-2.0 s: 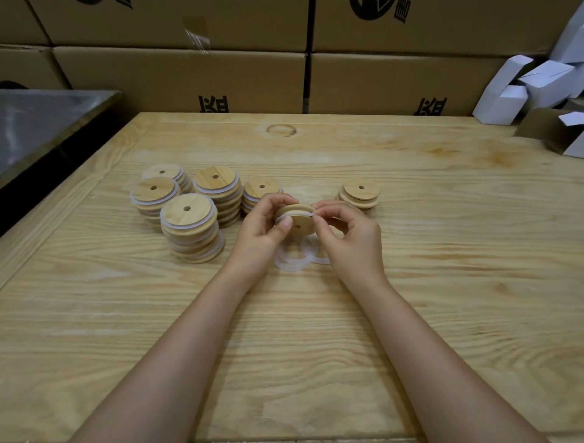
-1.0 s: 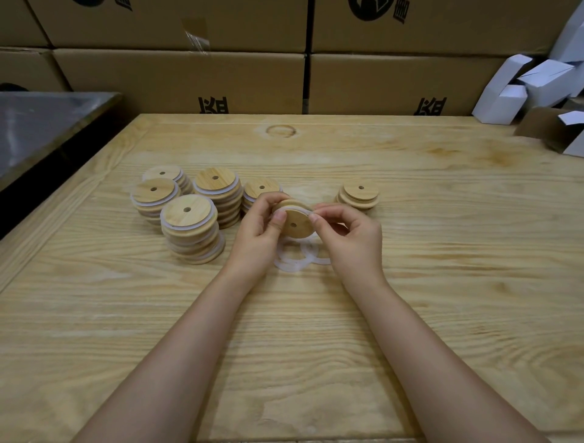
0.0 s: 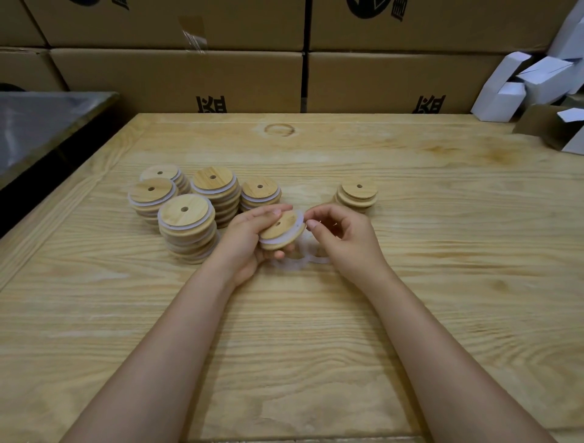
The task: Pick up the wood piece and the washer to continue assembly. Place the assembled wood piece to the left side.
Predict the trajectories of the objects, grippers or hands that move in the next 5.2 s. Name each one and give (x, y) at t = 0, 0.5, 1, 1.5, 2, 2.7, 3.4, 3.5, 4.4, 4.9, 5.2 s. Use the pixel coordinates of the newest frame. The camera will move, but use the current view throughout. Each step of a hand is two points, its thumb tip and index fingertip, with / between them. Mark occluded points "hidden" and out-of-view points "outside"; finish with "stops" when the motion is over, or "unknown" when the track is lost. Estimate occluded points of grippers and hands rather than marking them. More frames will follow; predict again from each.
wooden lid with silicone washer: (282, 229) (276, 236) (278, 237) (292, 235) (292, 205) (268, 181) (259, 182) stops
round wooden lid: (359, 188) (359, 188) (359, 188) (359, 188) (359, 188) (359, 188) (359, 188) (359, 188) (331, 188) (291, 205) (296, 208)
left hand: (281, 212)/(294, 208) (284, 223)/(297, 214) (284, 225)/(297, 214) (282, 219)/(296, 202) (311, 214)/(285, 184) (282, 181)/(253, 170) (295, 220)/(296, 223) (289, 224)/(292, 227) (280, 199)/(292, 204) (278, 205)/(277, 188) (287, 208)/(286, 187)
right hand: (308, 222)/(302, 220) (309, 216)/(301, 217) (309, 221)/(304, 223) (309, 220)/(308, 213) (323, 206)/(312, 225) (320, 210)/(308, 221) (343, 217)/(356, 187) (340, 220)/(353, 187) (343, 204)/(339, 190) (326, 228)/(319, 204) (321, 234)/(321, 235)

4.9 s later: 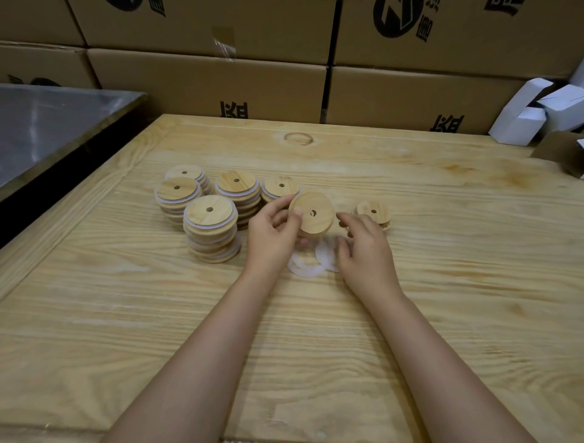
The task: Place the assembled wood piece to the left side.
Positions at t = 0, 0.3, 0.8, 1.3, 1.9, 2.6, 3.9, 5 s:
round wooden lid: (312, 213) (317, 216) (327, 230) (331, 231) (329, 232) (326, 229) (321, 224) (323, 231)
translucent silicone washer: (331, 256) (328, 259) (327, 233) (330, 233) (330, 234) (326, 232) (324, 226) (327, 232)
left hand: (298, 212)/(298, 195) (307, 216)/(307, 195) (321, 216)/(327, 216) (320, 223)/(317, 225) (312, 223)/(312, 227) (307, 227)/(313, 216) (316, 218)/(319, 209) (319, 227)/(314, 213)
right hand: (343, 238)/(337, 213) (337, 243)/(337, 244) (344, 225)/(342, 221) (348, 221)/(345, 218) (347, 221)/(347, 218) (344, 225)/(343, 225) (343, 220)/(344, 219) (340, 219)/(339, 218)

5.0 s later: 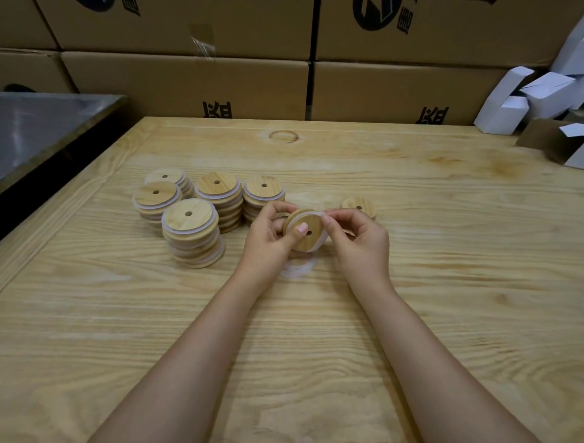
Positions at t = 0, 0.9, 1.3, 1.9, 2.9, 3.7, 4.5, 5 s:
round wooden lid: (306, 230) (303, 230) (303, 224) (304, 226) (303, 224) (289, 231) (286, 238) (285, 239)
translucent silicone washer: (308, 232) (303, 230) (303, 221) (305, 226) (304, 220) (292, 233) (286, 238) (285, 238)
left hand: (303, 226)/(297, 213) (301, 224)/(298, 212) (300, 227)/(297, 211) (299, 223)/(299, 210) (300, 225)/(298, 210) (289, 216)/(297, 202) (288, 228)/(291, 216) (289, 230)/(294, 218)
right hand: (324, 217)/(323, 216) (316, 220)/(321, 215) (325, 218)/(323, 214) (325, 217)/(327, 215) (327, 219)/(325, 217) (318, 226)/(311, 221) (320, 227)/(308, 219) (312, 225)/(304, 222)

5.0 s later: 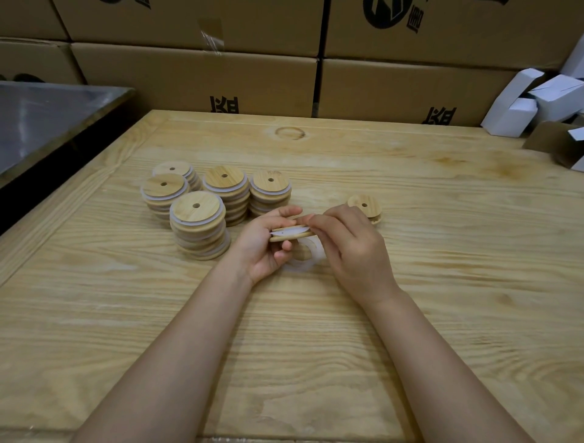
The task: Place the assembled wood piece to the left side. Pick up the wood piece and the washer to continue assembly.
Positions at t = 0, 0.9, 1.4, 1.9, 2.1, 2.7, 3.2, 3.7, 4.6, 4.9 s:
round wooden lid: (292, 233) (291, 235) (303, 228) (303, 224) (320, 205) (300, 205) (309, 205) stops
translucent silicone washer: (292, 232) (291, 233) (303, 230) (304, 226) (320, 207) (300, 208) (304, 213) stops
round wooden lid: (365, 206) (365, 206) (365, 206) (365, 206) (365, 206) (365, 206) (359, 207) (329, 210) (296, 216) (295, 214)
left hand: (294, 226)/(300, 213) (294, 226)/(303, 214) (294, 210)/(306, 200) (292, 201)/(292, 183) (260, 202)/(276, 201) (269, 213)/(284, 220) (273, 212)/(289, 216) (291, 199)/(292, 193) (291, 206)/(291, 193) (290, 206)/(289, 192)
right hand: (318, 220)/(310, 217) (318, 221)/(313, 223) (329, 218)/(315, 214) (311, 229)/(313, 202) (338, 209)/(345, 186) (319, 204)/(322, 194) (347, 204)/(368, 186) (313, 216)/(341, 183) (313, 239)/(318, 239) (316, 240)/(318, 234)

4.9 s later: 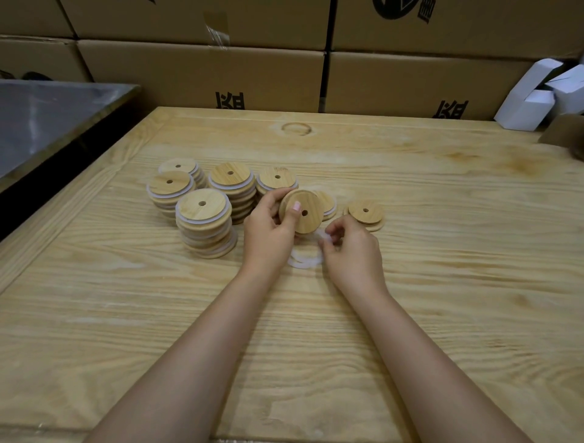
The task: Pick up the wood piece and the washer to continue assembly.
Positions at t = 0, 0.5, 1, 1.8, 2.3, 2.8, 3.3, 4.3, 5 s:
round wooden lid: (303, 212) (303, 212) (316, 220) (317, 223) (323, 223) (318, 221) (316, 221) (315, 207) (319, 218)
translucent silicone washer: (309, 247) (319, 247) (320, 222) (316, 223) (324, 225) (319, 224) (317, 223) (314, 211) (319, 222)
left hand: (297, 203)/(296, 190) (296, 205)/(302, 191) (323, 214)/(322, 213) (315, 206)/(313, 202) (311, 211)/(311, 211) (299, 209)/(300, 212) (297, 218)/(304, 197) (297, 214)/(300, 200) (309, 214)/(315, 203)
right hand: (324, 238)/(326, 232) (325, 236)/(320, 226) (332, 217)/(331, 205) (333, 218)/(334, 215) (342, 212)/(343, 211) (339, 213)/(339, 213) (336, 214)/(337, 212) (334, 210)/(338, 208) (340, 212)/(342, 211)

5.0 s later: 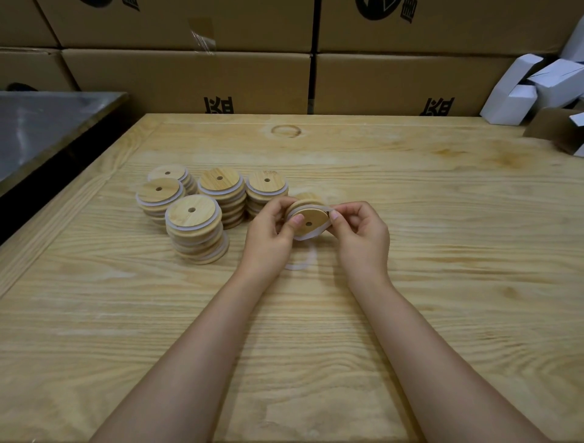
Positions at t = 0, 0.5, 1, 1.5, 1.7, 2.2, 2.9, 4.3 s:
round wooden lid: (308, 220) (304, 215) (308, 222) (311, 221) (310, 216) (308, 214) (304, 214) (287, 222)
translucent silicone washer: (309, 224) (306, 219) (309, 224) (312, 222) (313, 218) (310, 216) (304, 214) (287, 223)
left hand: (300, 216)/(304, 205) (295, 211)/(297, 203) (302, 217)/(306, 209) (301, 214)/(306, 207) (303, 211)/(303, 205) (298, 213)/(299, 207) (291, 205)/(301, 203) (281, 212)/(299, 210)
right hand: (330, 212)/(332, 212) (324, 212)/(328, 212) (330, 211)/(331, 212) (331, 209)/(333, 211) (327, 211)/(331, 211) (331, 212)/(331, 210) (326, 212)/(324, 214) (322, 215)/(313, 212)

